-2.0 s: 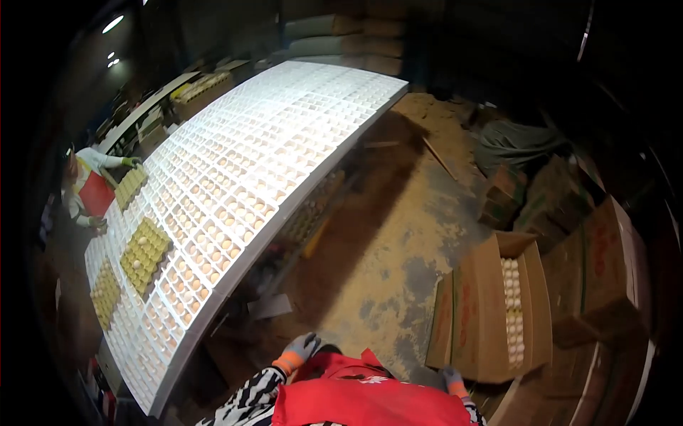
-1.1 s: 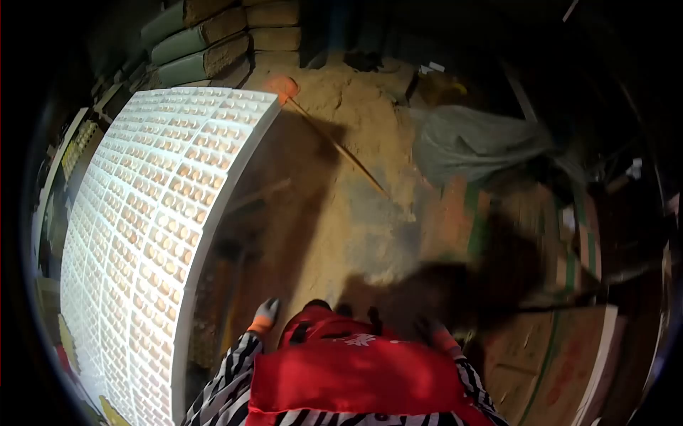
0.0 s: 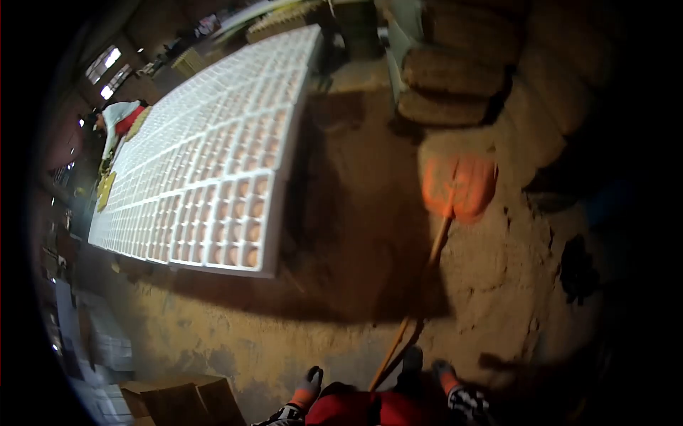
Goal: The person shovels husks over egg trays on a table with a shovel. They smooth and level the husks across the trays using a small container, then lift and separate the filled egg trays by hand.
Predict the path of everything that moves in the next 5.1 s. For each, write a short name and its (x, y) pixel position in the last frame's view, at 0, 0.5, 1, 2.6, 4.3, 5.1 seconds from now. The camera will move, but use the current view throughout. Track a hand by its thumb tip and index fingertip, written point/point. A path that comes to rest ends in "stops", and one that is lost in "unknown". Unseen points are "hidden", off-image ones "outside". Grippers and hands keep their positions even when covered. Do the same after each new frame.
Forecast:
orange shovel with wooden handle: (432, 261) (432, 261) (432, 264) (293, 366) hidden (334, 327)
left hand: (323, 374)/(321, 369) (333, 419)/(335, 420) (344, 421)/(319, 400) outside unknown
right hand: (432, 365)/(431, 364) (405, 327)/(420, 319) (393, 305)/(397, 309) (271, 375)/(270, 378) unknown

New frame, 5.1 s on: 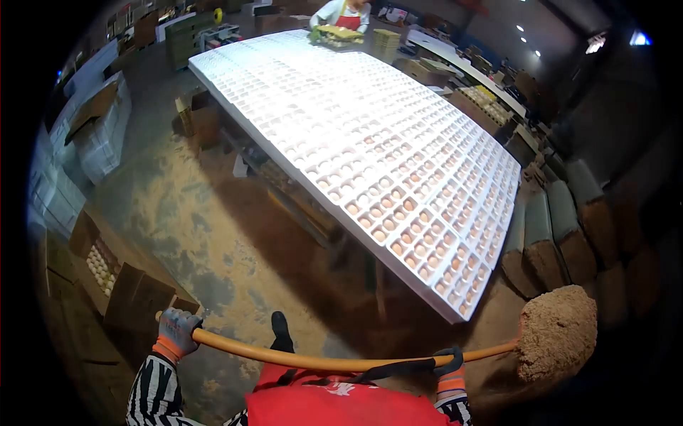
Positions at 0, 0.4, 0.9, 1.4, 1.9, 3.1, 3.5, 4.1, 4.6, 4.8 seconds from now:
orange shovel with wooden handle: (416, 363) (343, 239) (299, 106) (273, 55) (273, 51) hidden (370, 349) (385, 366) (397, 379) (404, 375)
left hand: (196, 332)/(197, 326) (167, 232)/(169, 224) (165, 159)/(166, 157) (161, 163)/(161, 164) (167, 129)/(168, 129) unknown
right hand: (456, 345)/(450, 353) (418, 244)/(415, 253) (329, 111)/(329, 116) (265, 51)/(269, 55) (261, 45)/(264, 48) unknown

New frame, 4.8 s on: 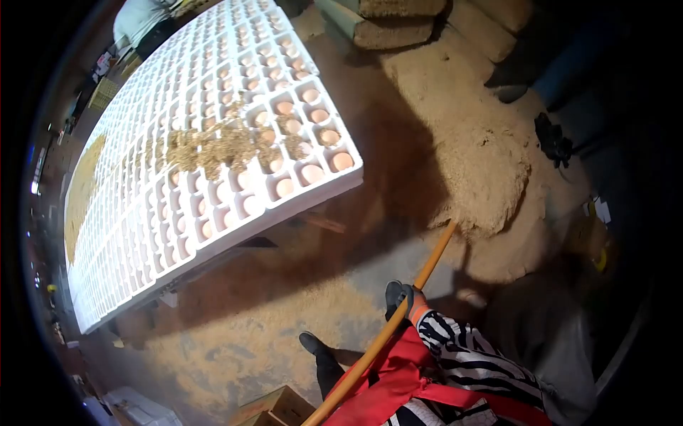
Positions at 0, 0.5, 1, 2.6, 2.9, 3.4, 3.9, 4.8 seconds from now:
orange shovel with wooden handle: (411, 267) (377, 283) (106, 324) (337, 360) (473, 259) (458, 280) (474, 282) (110, 289)

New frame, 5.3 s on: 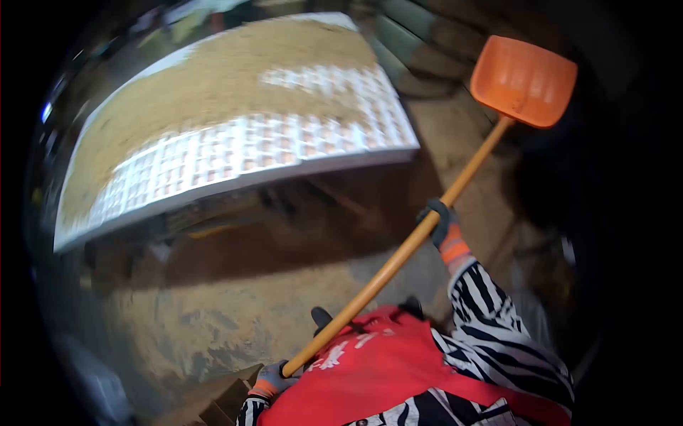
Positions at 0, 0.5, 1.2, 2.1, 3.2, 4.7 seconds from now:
orange shovel with wooden handle: (443, 204) (426, 229) (415, 243) (415, 237) (375, 169) (256, 138)

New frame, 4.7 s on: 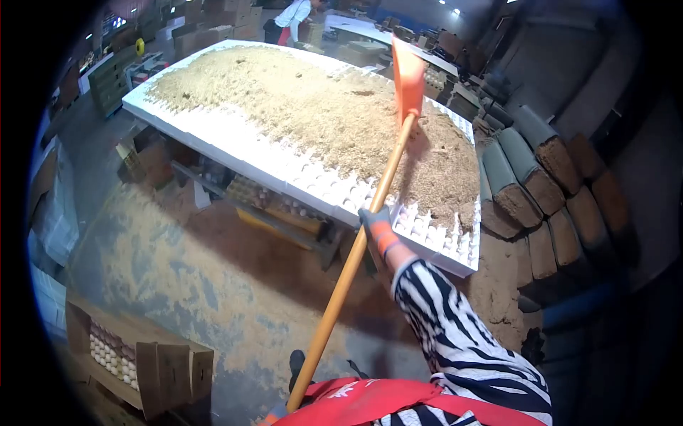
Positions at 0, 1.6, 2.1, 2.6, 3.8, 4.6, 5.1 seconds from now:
orange shovel with wooden handle: (382, 192) hidden hidden (467, 360) (481, 254) (461, 350) (385, 362)

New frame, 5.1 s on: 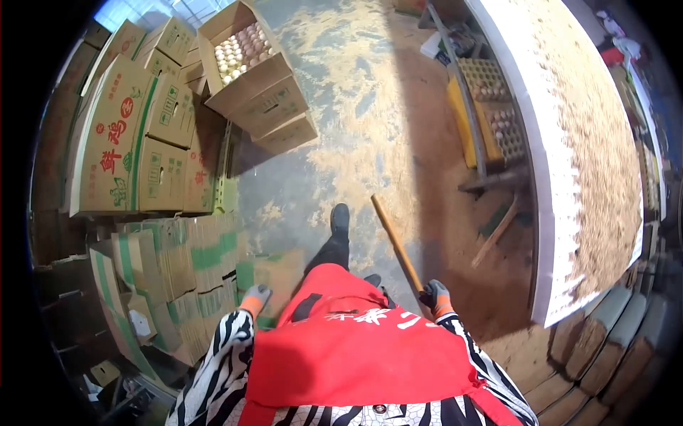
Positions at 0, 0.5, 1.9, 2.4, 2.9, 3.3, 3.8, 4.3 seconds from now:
small white foam container: (431, 46) (431, 46) (435, 43) (388, 20) (343, 6) (343, 6) outside outside
left hand: (272, 291)/(269, 291) (314, 123)/(312, 119) (385, 15)/(386, 19) (366, 12)/(361, 19) (352, 0)/(350, 3) outside/(341, 1) outside/(332, 3) outside
right hand: (431, 280)/(430, 282) (427, 152)/(427, 153) (419, 40)/(432, 48) (393, 24)/(395, 25) (367, 11)/(369, 9) (354, 3)/(354, 0) (350, 1)/outside outside

